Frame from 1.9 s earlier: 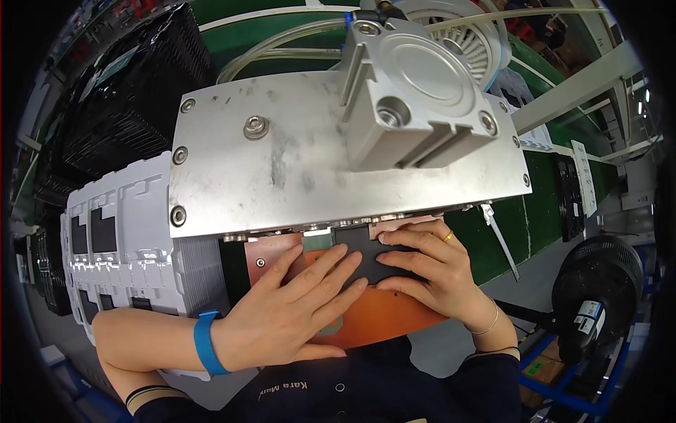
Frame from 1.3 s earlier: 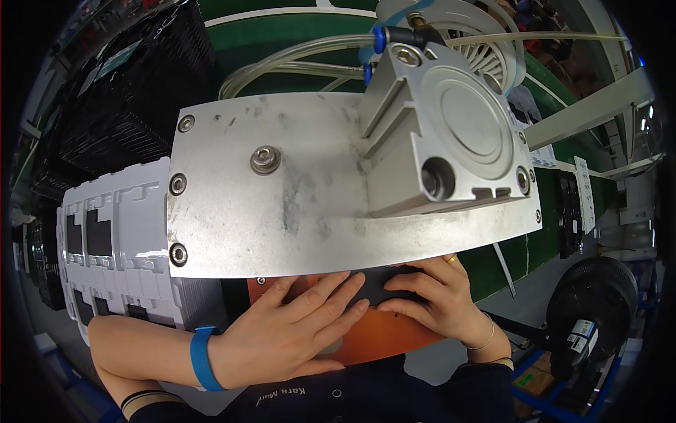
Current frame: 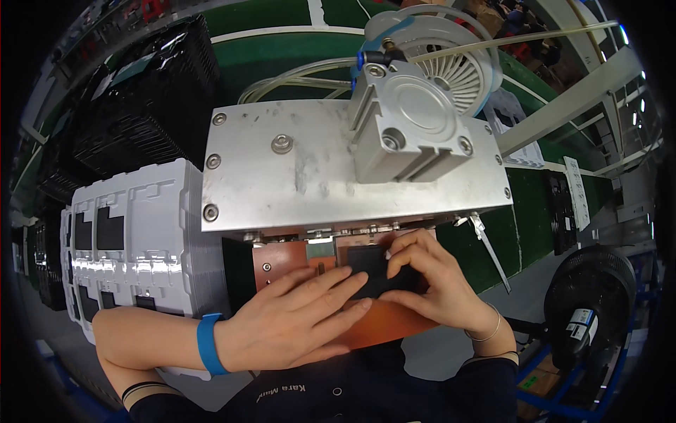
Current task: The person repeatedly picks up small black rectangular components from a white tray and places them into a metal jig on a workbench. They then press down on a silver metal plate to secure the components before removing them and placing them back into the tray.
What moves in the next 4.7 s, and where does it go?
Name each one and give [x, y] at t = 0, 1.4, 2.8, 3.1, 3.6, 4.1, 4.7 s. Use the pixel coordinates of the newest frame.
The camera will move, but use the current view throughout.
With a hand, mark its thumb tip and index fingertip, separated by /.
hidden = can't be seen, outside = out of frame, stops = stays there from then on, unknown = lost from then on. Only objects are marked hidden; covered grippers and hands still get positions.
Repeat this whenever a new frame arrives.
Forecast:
black L-shaped flat component: [380, 272] [160, 226] stops
black L-shaped flat component: hidden [115, 222] [370, 290] [366, 296] [365, 295] [364, 294] [368, 286]
black L-shaped flat component: hidden [135, 318] [156, 268] stops
left hand: [345, 351]/[364, 305] [138, 294]/[129, 291] [337, 358]/[352, 314] [335, 366]/[357, 312] [335, 364]/[355, 314] [332, 364]/[353, 316] [335, 371]/[358, 311]
right hand: [387, 294]/[394, 276] [125, 236]/[118, 216] [378, 284]/[377, 266] [369, 286]/[355, 265] [369, 284]/[351, 268] [369, 281]/[355, 266] [376, 313]/[380, 287]

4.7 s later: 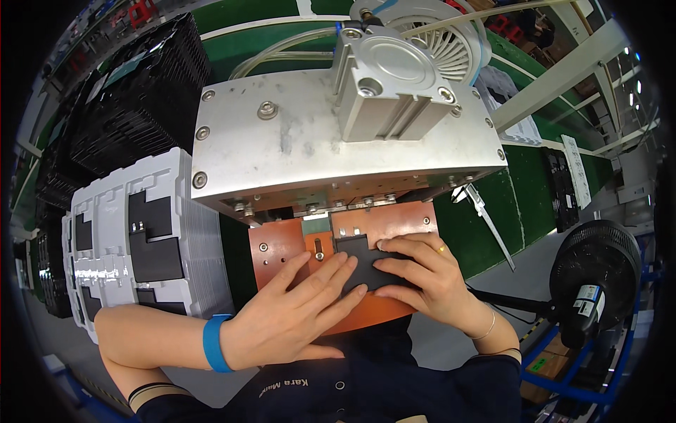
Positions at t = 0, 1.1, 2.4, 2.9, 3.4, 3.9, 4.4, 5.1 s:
left hand: [340, 355]/[360, 290] [347, 347]/[356, 273] [342, 353]/[359, 287] [342, 352]/[358, 289] [341, 352]/[358, 287] [341, 352]/[360, 287] [341, 352]/[360, 287] [342, 304]/[334, 251]
right hand: [380, 293]/[382, 265] [380, 280]/[385, 254] [381, 286]/[385, 257] [382, 287]/[385, 259] [382, 287]/[383, 258] [381, 285]/[386, 258] [380, 286]/[390, 260] [390, 282]/[422, 269]

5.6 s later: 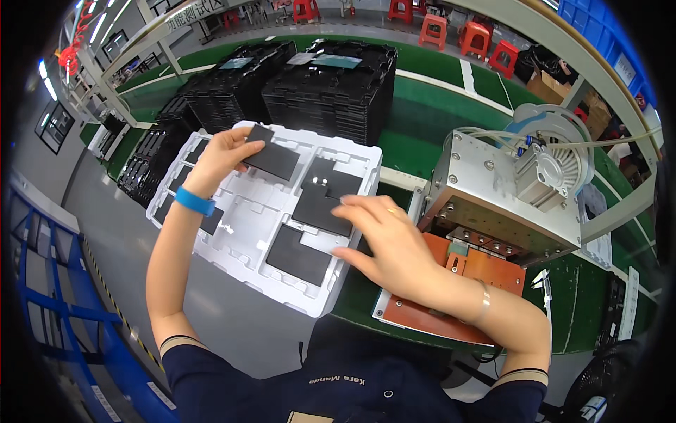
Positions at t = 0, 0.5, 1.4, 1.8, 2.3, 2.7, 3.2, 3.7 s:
black L-shaped flat component: [270, 155] [288, 164] [279, 167] stops
black L-shaped flat component: [320, 210] [340, 212] [465, 302] [466, 300] [472, 284] [473, 283] [471, 292] [470, 296]
left hand: [263, 146]/[266, 140] [282, 199]/[290, 172] [408, 356]/[452, 315] [408, 354]/[452, 313] [420, 352]/[458, 304] stops
right hand: [343, 252]/[343, 215] [353, 248]/[355, 219] [471, 295]/[469, 275] [469, 293]/[468, 269] [470, 311]/[481, 286] stops

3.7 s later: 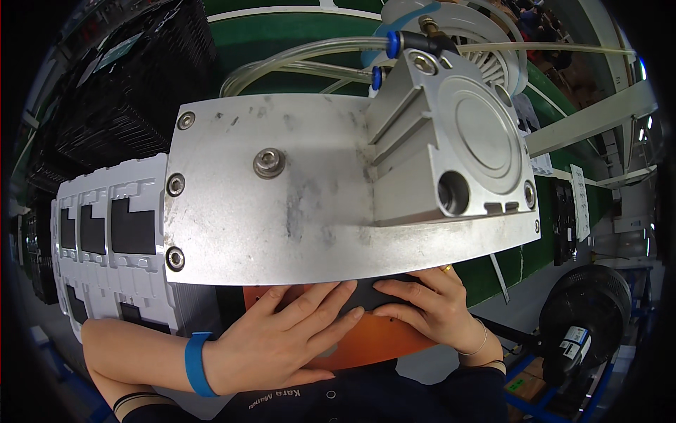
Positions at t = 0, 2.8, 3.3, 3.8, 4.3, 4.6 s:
black L-shaped flat component: [372, 294] [110, 316] [103, 311] stops
black L-shaped flat component: [76, 306] [76, 306] [76, 306] [76, 306] [83, 310] [78, 286]
left hand: [332, 378]/[353, 316] [91, 292]/[90, 287] [80, 291]/[76, 287] [88, 273]/[85, 279] [74, 274]/[77, 282] [76, 231]/[79, 243]

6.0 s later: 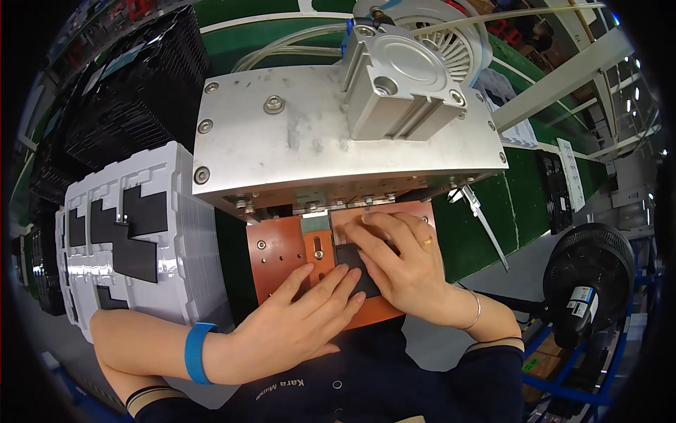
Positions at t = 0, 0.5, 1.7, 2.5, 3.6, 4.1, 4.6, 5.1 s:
black L-shaped flat component: [362, 272] [372, 271] [370, 257] [374, 266] [372, 266] [373, 266] [370, 256] [371, 268]
left hand: [331, 349]/[356, 297] [333, 352]/[358, 298] [338, 342]/[353, 276] [337, 340]/[352, 278] [335, 343]/[348, 281] [335, 342]/[349, 281] [336, 340]/[350, 276] [332, 287]/[325, 258]
right hand: [368, 259]/[354, 233] [383, 284]/[385, 250] [376, 278]/[383, 251] [379, 285]/[385, 254] [376, 283]/[392, 259] [377, 285]/[394, 262] [378, 279]/[393, 260] [381, 281]/[408, 263]

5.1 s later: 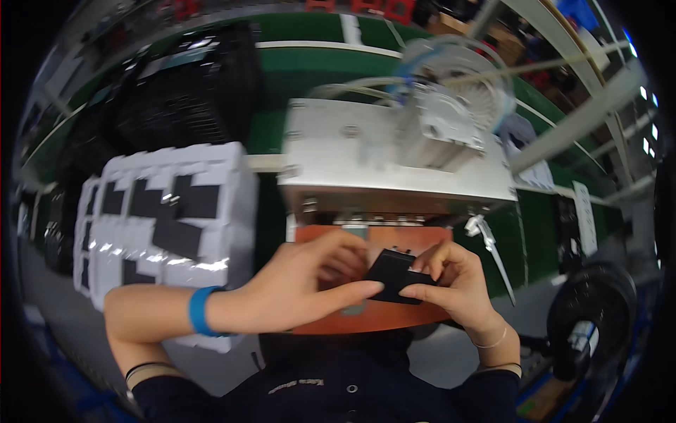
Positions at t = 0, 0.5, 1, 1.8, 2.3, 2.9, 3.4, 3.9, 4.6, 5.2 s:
black L-shaped flat component: [398, 277] [96, 268] [104, 266] stops
black L-shaped flat component: [176, 235] [169, 243] [173, 241] [397, 287] [390, 287] [397, 286] [396, 255] [395, 257] [398, 268] [398, 268]
left hand: [364, 289]/[360, 265] [81, 261]/[75, 245] [121, 277]/[115, 261] [338, 346]/[368, 304] [347, 355]/[371, 309] [344, 355]/[372, 308] [356, 339]/[375, 276] [356, 340]/[376, 288] [352, 345]/[374, 295] [354, 344]/[374, 293]
right hand: [403, 293]/[428, 278] [209, 269]/[197, 230] [205, 257]/[192, 236] [397, 283]/[395, 261] [391, 277]/[383, 254] [400, 305]/[408, 275] [399, 286]/[404, 263] [400, 289]/[409, 270] [397, 295]/[414, 278] [401, 294]/[415, 277]

